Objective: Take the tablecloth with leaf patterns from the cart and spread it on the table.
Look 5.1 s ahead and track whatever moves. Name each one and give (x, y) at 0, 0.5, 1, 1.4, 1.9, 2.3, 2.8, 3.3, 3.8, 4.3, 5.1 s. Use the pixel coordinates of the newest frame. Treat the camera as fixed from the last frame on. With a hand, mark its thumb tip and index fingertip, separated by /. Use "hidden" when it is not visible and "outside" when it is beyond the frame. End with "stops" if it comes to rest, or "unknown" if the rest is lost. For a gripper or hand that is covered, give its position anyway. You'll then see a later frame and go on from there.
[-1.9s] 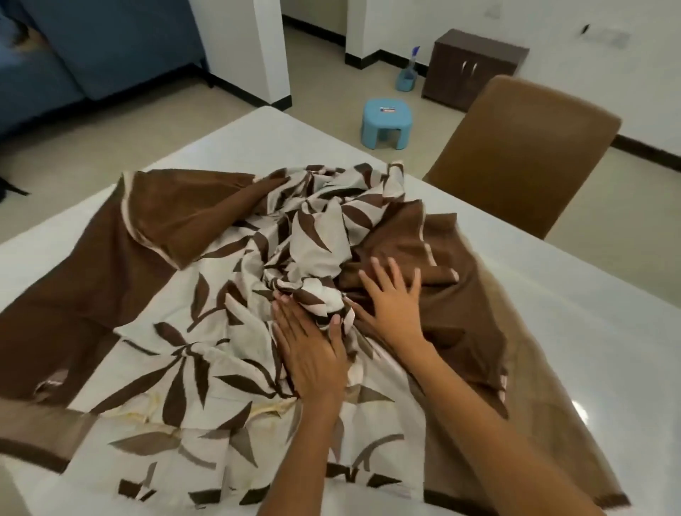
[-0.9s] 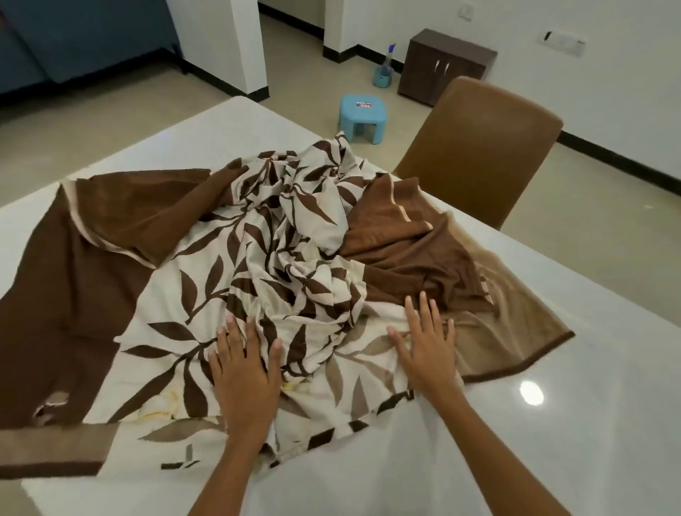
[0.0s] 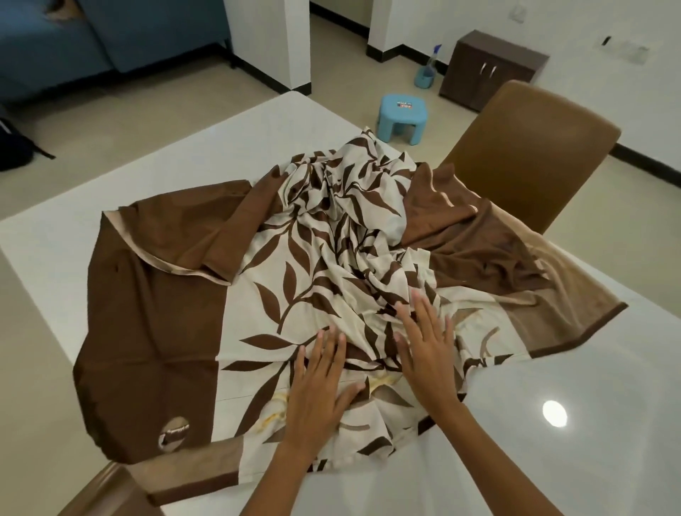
brown and cream leaf-patterned tablecloth: (325, 282) (325, 272) (332, 270) (456, 380) (425, 391) (429, 372) (447, 391) (449, 394) (437, 343) (448, 338) (464, 331)
left hand: (359, 375)/(340, 337) (329, 339)/(326, 306) (559, 360)/(561, 305) outside outside outside/(544, 469) outside outside outside outside/(668, 383) outside
right hand: (400, 330)/(400, 301) (416, 298)/(413, 294) (632, 273)/(615, 273) outside outside outside/(604, 493) outside outside outside outside outside

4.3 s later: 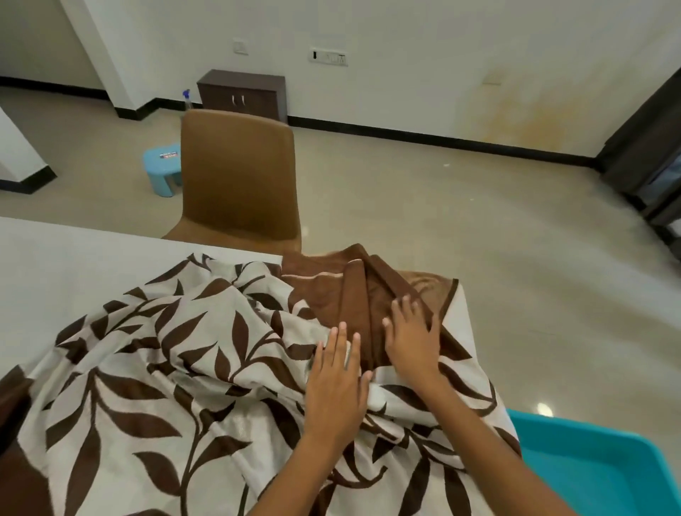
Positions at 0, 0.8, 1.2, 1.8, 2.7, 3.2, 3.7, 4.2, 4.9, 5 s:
brown and cream leaf-patterned tablecloth: (218, 394) (226, 378) (226, 386) (215, 437) hidden hidden hidden hidden outside outside
left hand: (366, 371)/(353, 341) (360, 294)/(342, 268) (356, 393)/(342, 360) outside unknown
right hand: (389, 315)/(399, 296) (446, 262)/(440, 239) (369, 341)/(391, 323) outside unknown

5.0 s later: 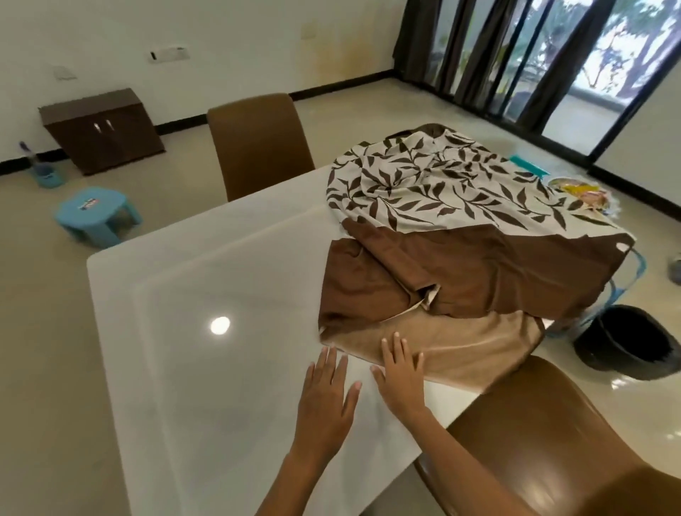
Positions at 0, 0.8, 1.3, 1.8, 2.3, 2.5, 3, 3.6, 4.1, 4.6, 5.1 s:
brown and cream leaf-patterned tablecloth: (452, 223) (431, 231) (422, 229) (420, 222) (411, 225) (415, 224) (407, 221) (387, 229) (370, 236) (349, 231) (358, 231)
left hand: (356, 376)/(345, 367) (379, 343)/(351, 314) (331, 331)/(311, 303) (309, 302)/(271, 288) (353, 301)/(326, 291) (332, 296)/(308, 280) (297, 248)/(278, 237) (253, 270)/(228, 268) (304, 223)/(289, 218) (272, 233)/(243, 227) (298, 226)/(274, 221)
right hand: (374, 374)/(385, 352) (412, 303)/(418, 297) (432, 285)/(444, 271) (448, 263)/(461, 246) (404, 266)/(410, 251) (423, 267)/(426, 252) (404, 231)/(411, 215) (428, 247)/(437, 236) (374, 233)/(380, 221) (371, 221)/(380, 210) (346, 222)/(351, 210)

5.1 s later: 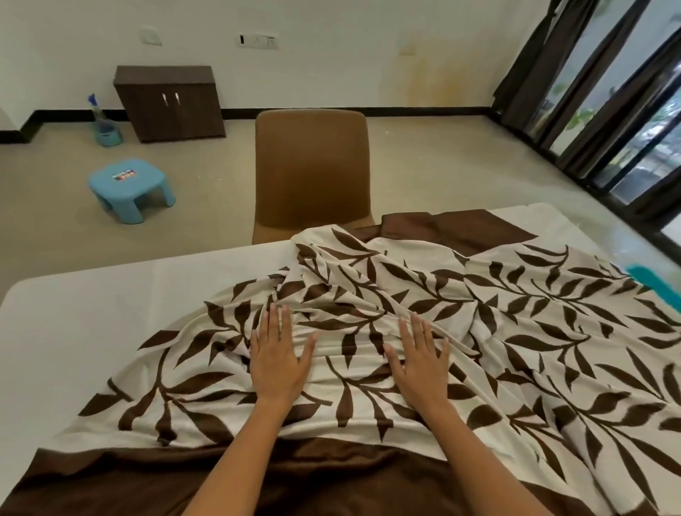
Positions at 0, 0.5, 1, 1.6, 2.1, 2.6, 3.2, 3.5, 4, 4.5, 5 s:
brown and cream leaf-patterned tablecloth: (404, 356) (403, 370) (400, 363) (406, 363) (409, 365) (422, 371) (431, 376) (426, 372) (427, 382) (408, 362) (408, 362)
left hand: (313, 333)/(282, 305) (358, 461)/(340, 413) outside/(255, 511) outside outside outside outside outside outside unknown
right hand: (390, 344)/(404, 317) (392, 430)/(410, 397) outside outside outside outside outside outside outside unknown

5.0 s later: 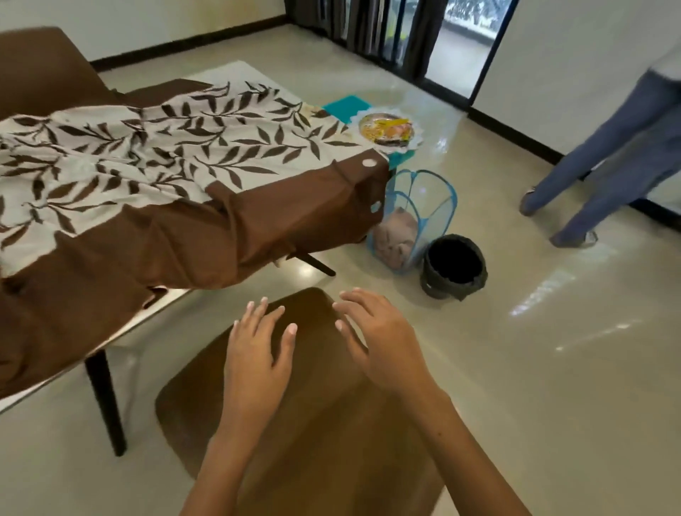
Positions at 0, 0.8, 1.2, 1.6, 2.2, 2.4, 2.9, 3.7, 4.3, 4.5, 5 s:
brown and cream leaf-patterned tablecloth: (149, 186) (149, 186) (151, 212) (167, 219) (166, 232) (159, 236) (150, 249) (142, 258) (134, 252) (134, 258) (132, 267)
left hand: (292, 327)/(284, 307) (365, 171)/(349, 168) (345, 125)/(322, 129) (324, 145)/(306, 145) (318, 125)/(303, 124) (317, 121)/(299, 119) (253, 97)/(234, 95) (244, 92)/(229, 93) (217, 95)/(198, 104) (221, 104)/(202, 112) (220, 110)/(203, 119)
right hand: (340, 321)/(335, 307) (380, 166)/(374, 163) (347, 134)/(341, 130) (343, 146)/(338, 134) (275, 104)/(274, 97) (270, 104)/(266, 94) (241, 63)/(237, 65) (214, 79)/(208, 70) (228, 101)/(219, 100) (210, 71)/(205, 70) (180, 90)/(171, 80)

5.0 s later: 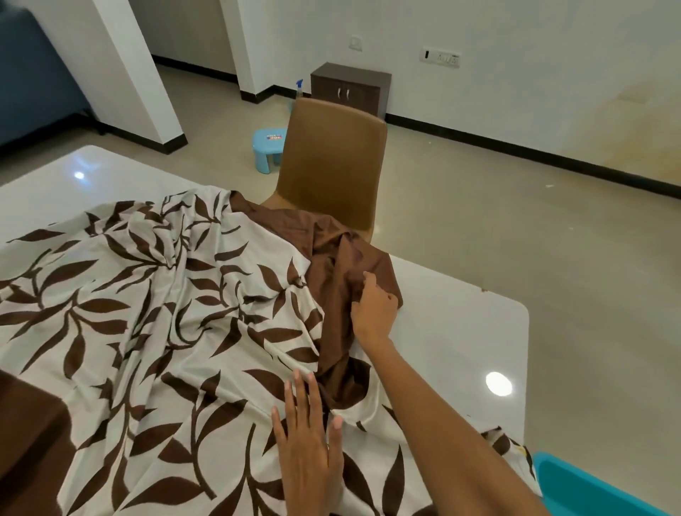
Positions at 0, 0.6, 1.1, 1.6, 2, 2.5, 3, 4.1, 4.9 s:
brown and cream leaf-patterned tablecloth: (202, 346) (181, 347) (180, 345) (185, 347) (190, 345) (217, 344) (221, 345) (228, 375) (176, 442)
left hand: (331, 403)/(311, 374) (299, 400)/(281, 372) (314, 399)/(291, 377) (317, 399)/(289, 379) (321, 399)/(292, 379) (326, 402)/(296, 379) (356, 417)/(331, 383) (395, 484)/(384, 432) outside
right hand: (359, 296)/(366, 274) (309, 276)/(310, 264) (346, 315)/(347, 302) (364, 303)/(368, 307) (310, 307)/(321, 305) (475, 324)/(469, 303) (489, 334)/(505, 309) (459, 494)/(495, 461) outside

